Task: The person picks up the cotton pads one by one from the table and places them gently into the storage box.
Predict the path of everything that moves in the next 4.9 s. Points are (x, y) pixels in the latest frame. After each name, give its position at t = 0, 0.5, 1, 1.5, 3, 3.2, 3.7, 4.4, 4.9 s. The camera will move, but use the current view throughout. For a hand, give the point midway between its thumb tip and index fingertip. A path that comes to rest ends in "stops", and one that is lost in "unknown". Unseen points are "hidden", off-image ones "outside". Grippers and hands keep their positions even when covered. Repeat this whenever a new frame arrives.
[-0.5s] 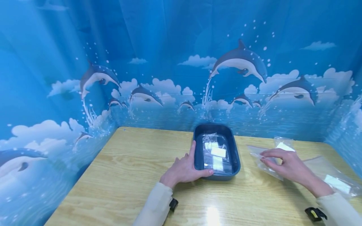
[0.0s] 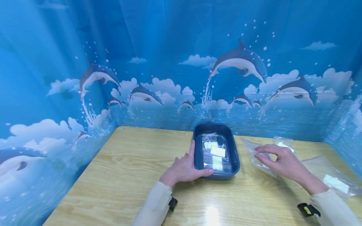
clear zip bag with cotton pad: (260, 158) (247, 152) (233, 148) (224, 149) (216, 155) stops
right hand: (256, 156) (244, 150) (231, 149) (227, 148) (215, 149) (216, 149) (225, 145) (244, 145) (258, 146)

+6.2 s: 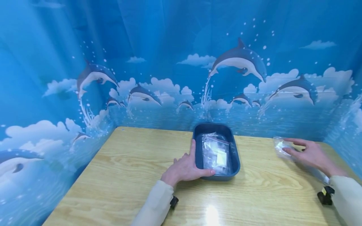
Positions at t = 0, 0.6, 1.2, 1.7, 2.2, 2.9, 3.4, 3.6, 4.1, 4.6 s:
small clear zip bag with cotton pad: (284, 148) (284, 151) (284, 154) (285, 155) (283, 155) (280, 154) (273, 154) (270, 153) (262, 151) (256, 148)
right hand: (283, 144) (281, 153) (282, 157) (284, 157) (283, 156) (280, 156) (275, 156) (271, 155) (264, 154) (258, 152)

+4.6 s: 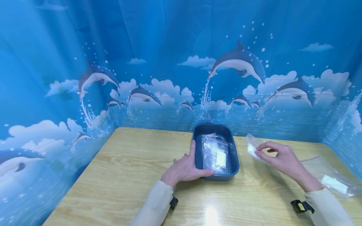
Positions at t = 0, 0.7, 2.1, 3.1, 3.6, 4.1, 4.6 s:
small clear zip bag with cotton pad: (255, 148) (243, 143) (217, 148) (216, 155) stops
right hand: (257, 153) (244, 148) (219, 152) (217, 153) (218, 151) (221, 146) (233, 146)

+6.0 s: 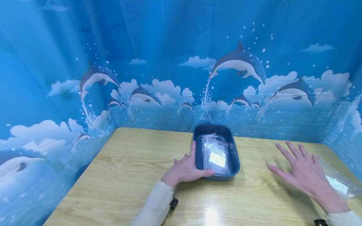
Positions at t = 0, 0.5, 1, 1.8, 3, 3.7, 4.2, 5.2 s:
large clear zip bag with cotton pad: (337, 180) (337, 180) (337, 180) (337, 180) (311, 175) (311, 175) (307, 173) (289, 166)
right hand: (272, 154) (285, 156) (300, 161) (313, 171) (309, 175) (312, 178) (309, 176) (291, 166)

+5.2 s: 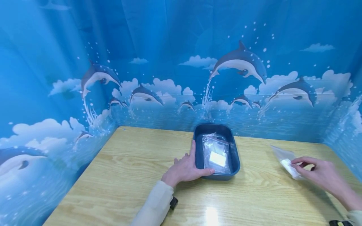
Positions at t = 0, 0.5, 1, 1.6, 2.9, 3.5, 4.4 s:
large clear zip bag with cotton pad: (288, 163) (279, 157) (271, 155) (262, 153) (235, 146) (219, 149) (212, 153)
right hand: (292, 166) (283, 159) (276, 158) (266, 156) (241, 150) (223, 151) (206, 160)

